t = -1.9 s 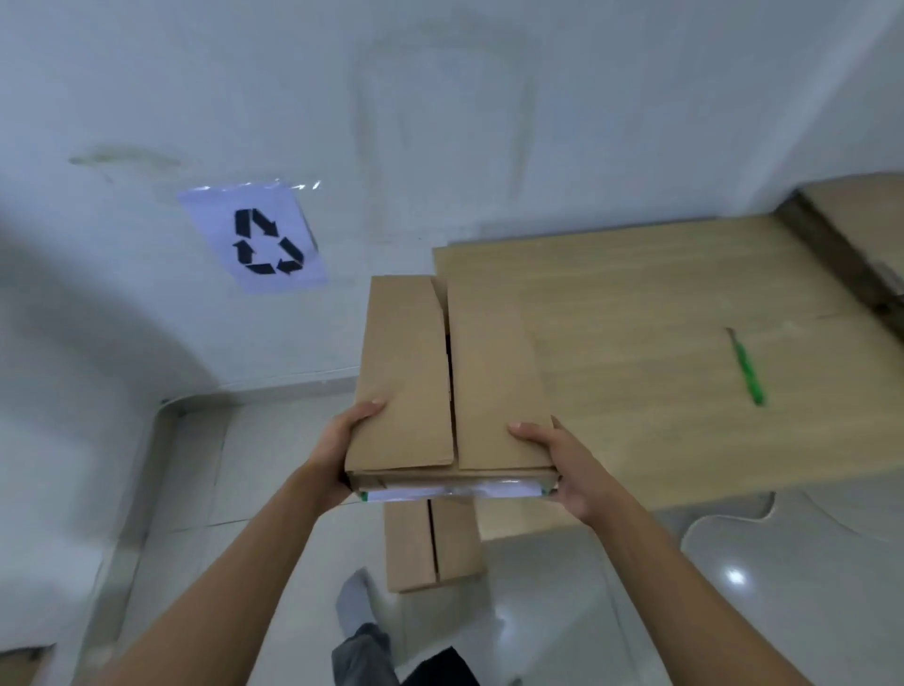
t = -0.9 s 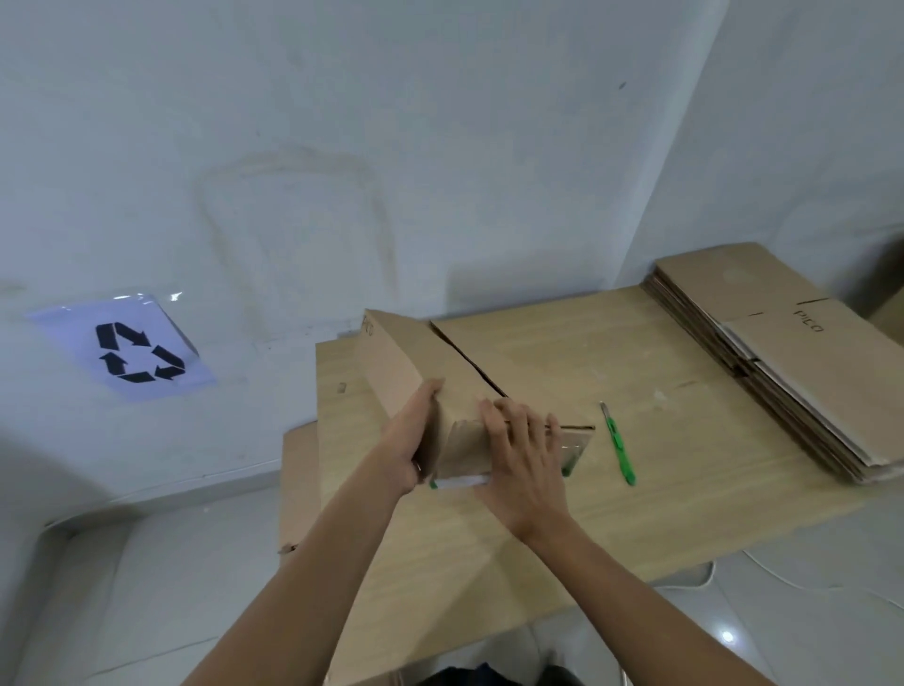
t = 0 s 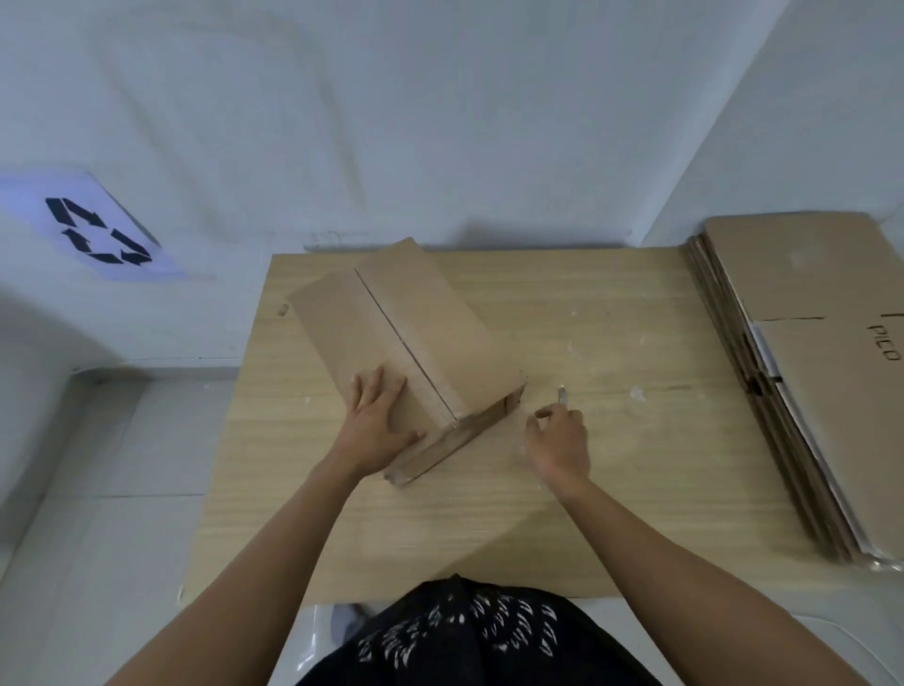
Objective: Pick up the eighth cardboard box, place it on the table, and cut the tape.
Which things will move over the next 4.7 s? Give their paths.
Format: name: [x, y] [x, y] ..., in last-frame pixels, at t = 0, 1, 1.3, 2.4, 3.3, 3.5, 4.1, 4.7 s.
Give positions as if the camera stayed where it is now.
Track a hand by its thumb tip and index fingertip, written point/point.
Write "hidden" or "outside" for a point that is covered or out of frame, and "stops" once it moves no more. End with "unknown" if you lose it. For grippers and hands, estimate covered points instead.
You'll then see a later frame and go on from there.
brown cardboard box: [405, 356] [437, 379] [437, 379] [432, 388] stops
green utility knife: [562, 413] [499, 358] [474, 378] [437, 344] [399, 342] [405, 346] [433, 363] [411, 352]
left hand: [423, 430]/[397, 374] [454, 381]/[448, 381] [429, 357]/[429, 364] [357, 343]/[338, 333] [340, 331]/[337, 336] stops
right hand: [533, 415]/[539, 418] [495, 356]/[501, 369] [469, 376]/[471, 385] [421, 339]/[434, 362] [369, 328]/[393, 333] [378, 333]/[406, 340] [401, 347]/[428, 351] [381, 335]/[405, 342]

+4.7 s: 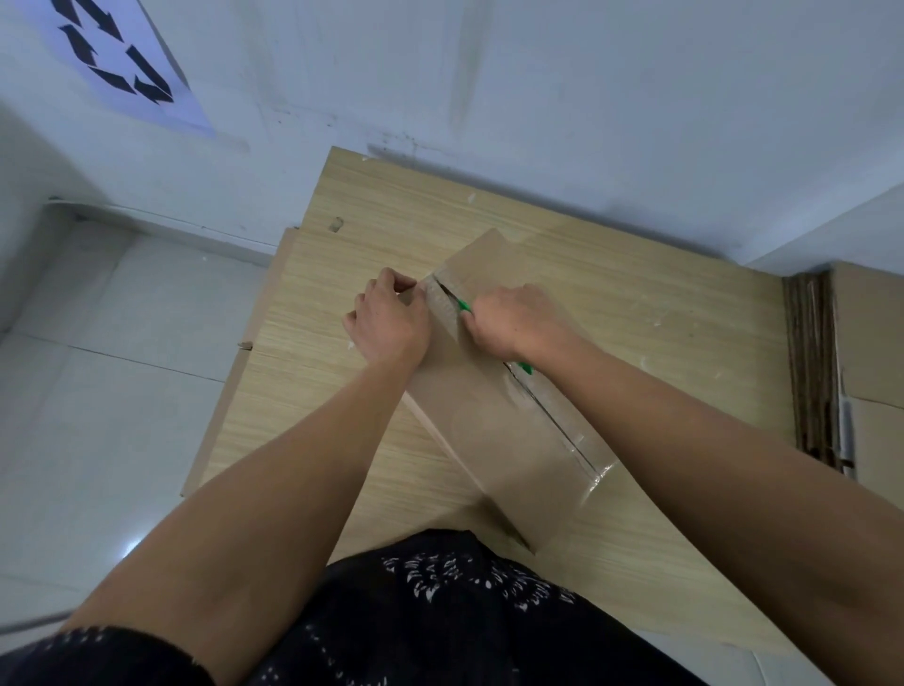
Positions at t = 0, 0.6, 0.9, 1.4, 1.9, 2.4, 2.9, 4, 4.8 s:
brown cardboard box: [499, 382] [495, 379] [493, 378] [508, 383] [514, 385] [512, 388] [537, 429] [546, 432] [548, 435]
green utility knife: [482, 325] [517, 369] [547, 405] [571, 435] [624, 493] [674, 554] [666, 560] [644, 522] [675, 567]
left hand: [415, 283]/[408, 287] [413, 281]/[407, 285] [413, 281]/[408, 284] [521, 377]/[526, 332] [527, 373]/[525, 325] [524, 377]/[517, 330] [655, 420]/[635, 379] [662, 443]/[643, 440] [641, 523]/[622, 451]
right hand: [464, 305]/[483, 315] [499, 352]/[517, 370] [532, 388]/[556, 409] [565, 422]/[575, 434] [613, 482]/[623, 492] [668, 537]/[680, 572] [664, 523]/[659, 544] [642, 510]/[635, 517] [669, 554]/[659, 566]

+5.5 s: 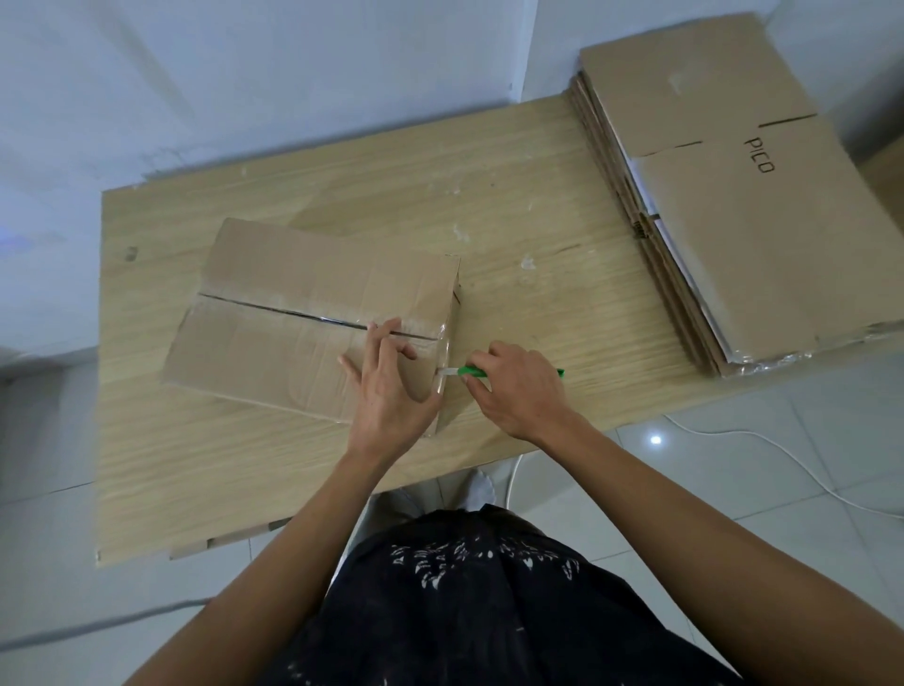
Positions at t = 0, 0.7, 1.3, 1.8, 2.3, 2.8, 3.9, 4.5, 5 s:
brown cardboard box: [316, 322] [315, 318] [308, 323] [316, 322] [319, 320] [322, 324] [202, 277] [232, 276] [228, 267]
green utility knife: [494, 372] [488, 349] [480, 367] [480, 362] [468, 356] [464, 432] [361, 306] [402, 317] [386, 290]
left hand: [438, 384]/[413, 359] [438, 384]/[420, 354] [385, 342]/[398, 317] [456, 307]/[425, 246] [460, 294]/[425, 282] [376, 292]/[352, 230] [225, 326]/[209, 357] [381, 250]/[343, 230] [375, 235]/[334, 239]
right hand: [465, 368]/[468, 364] [470, 341]/[481, 345] [481, 354]/[468, 385] [485, 350]/[467, 377] [467, 346]/[461, 375] [432, 405]/[431, 419] [322, 334]/[349, 329] [397, 312]/[390, 330] [382, 285]/[376, 303]

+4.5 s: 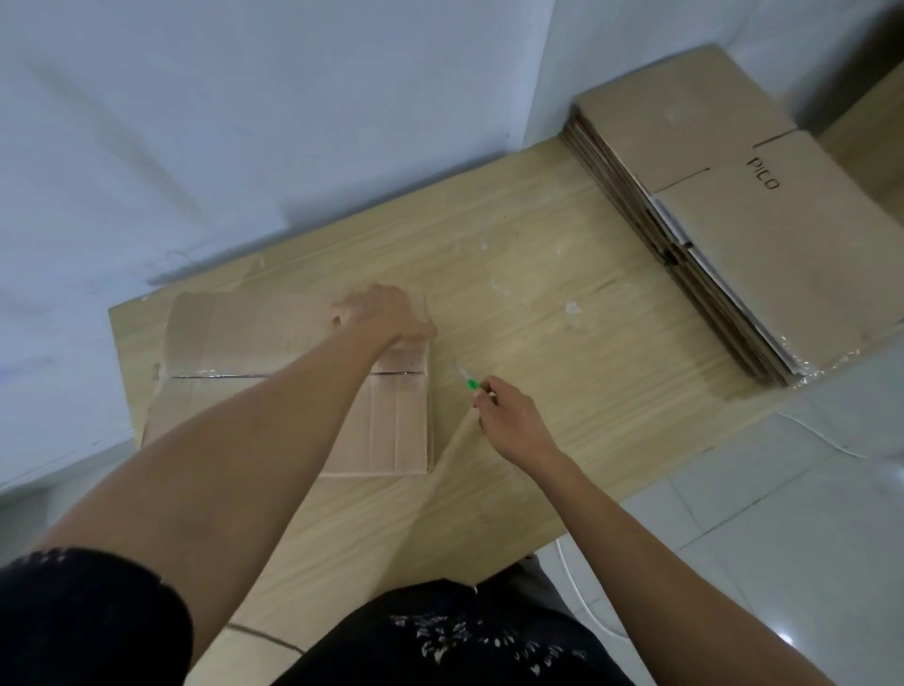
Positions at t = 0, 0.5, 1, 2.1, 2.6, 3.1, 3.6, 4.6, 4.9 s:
brown cardboard box: [290, 382] [297, 378] [292, 377] [285, 369] [290, 369] [291, 367] [295, 369] [330, 373] [332, 373]
green utility knife: [483, 393] [459, 368] [452, 384] [463, 414] [466, 404] [465, 399] [460, 386] [529, 390] [529, 390]
left hand: [442, 327]/[387, 308] [431, 312]/[396, 325] [428, 312]/[395, 319] [397, 427]/[378, 433] [397, 427]/[366, 430] [386, 444]/[381, 431] [383, 445]/[377, 440] [400, 471]/[390, 470] [400, 472]/[389, 468]
right hand: [477, 389]/[473, 408] [453, 363]/[452, 383] [448, 381]/[452, 402] [446, 413]/[449, 414] [451, 404]/[451, 406] [448, 402]/[443, 401] [435, 392]/[445, 396] [439, 408]/[396, 370] [434, 393]/[404, 370]

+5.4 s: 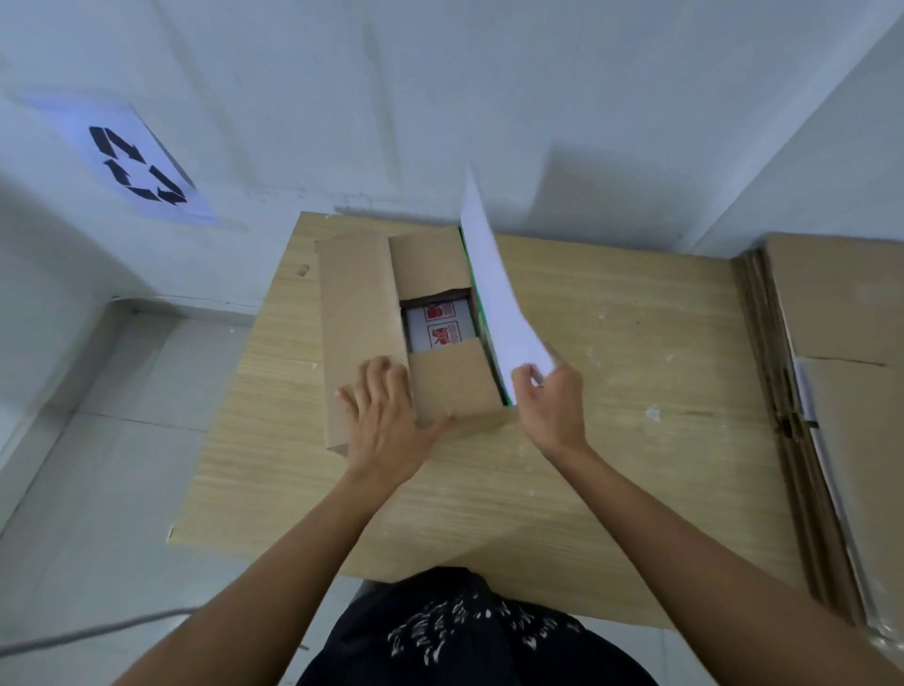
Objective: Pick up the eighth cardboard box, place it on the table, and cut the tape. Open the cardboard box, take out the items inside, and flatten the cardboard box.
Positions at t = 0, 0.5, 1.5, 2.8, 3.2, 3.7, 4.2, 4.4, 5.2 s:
brown cardboard box: [421, 332] [415, 340] [411, 389] [377, 323] [388, 317] [347, 235] [409, 259] [419, 302] [448, 310]
left hand: [447, 413]/[404, 383] [342, 378]/[329, 346] [367, 416]/[294, 334] [267, 353]/[297, 383] [274, 345]/[300, 362] [264, 286]/[276, 277] [327, 272]/[322, 257] [360, 285]/[361, 291] [412, 383]/[431, 341]
right hand: [523, 369]/[516, 372] [487, 411]/[479, 355] [434, 425]/[511, 395] [391, 406]/[407, 362] [369, 412]/[395, 393] [372, 233]/[393, 231] [492, 273]/[466, 277] [503, 355]/[469, 344] [442, 349]/[508, 335]

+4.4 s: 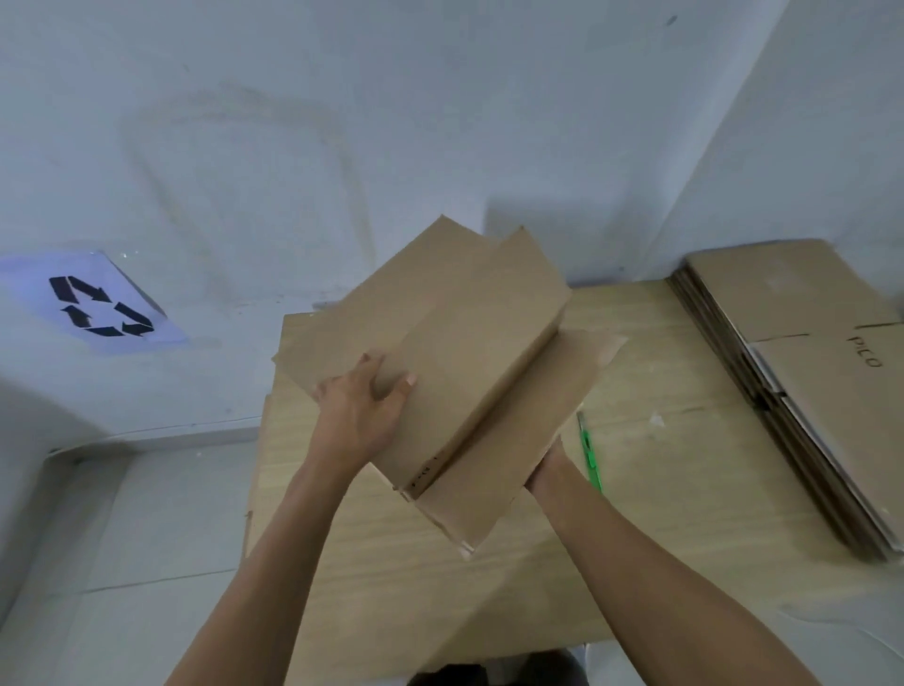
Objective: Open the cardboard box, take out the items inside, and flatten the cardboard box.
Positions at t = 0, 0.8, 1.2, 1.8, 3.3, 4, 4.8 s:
brown cardboard box: [455, 372] [471, 374] [474, 371] [468, 363] [475, 402] [429, 363] [401, 419]
left hand: [413, 367]/[406, 374] [459, 449]/[462, 406] [378, 400]/[361, 360] [432, 390]/[396, 353] [403, 439]/[316, 391] [378, 332]/[389, 332] [362, 417]/[362, 411]
right hand: [533, 402]/[501, 399] [476, 410]/[525, 384] [588, 448]/[623, 403] [534, 364]/[536, 323] [590, 372]/[631, 356] [537, 438]/[518, 415] [435, 446]/[456, 410]

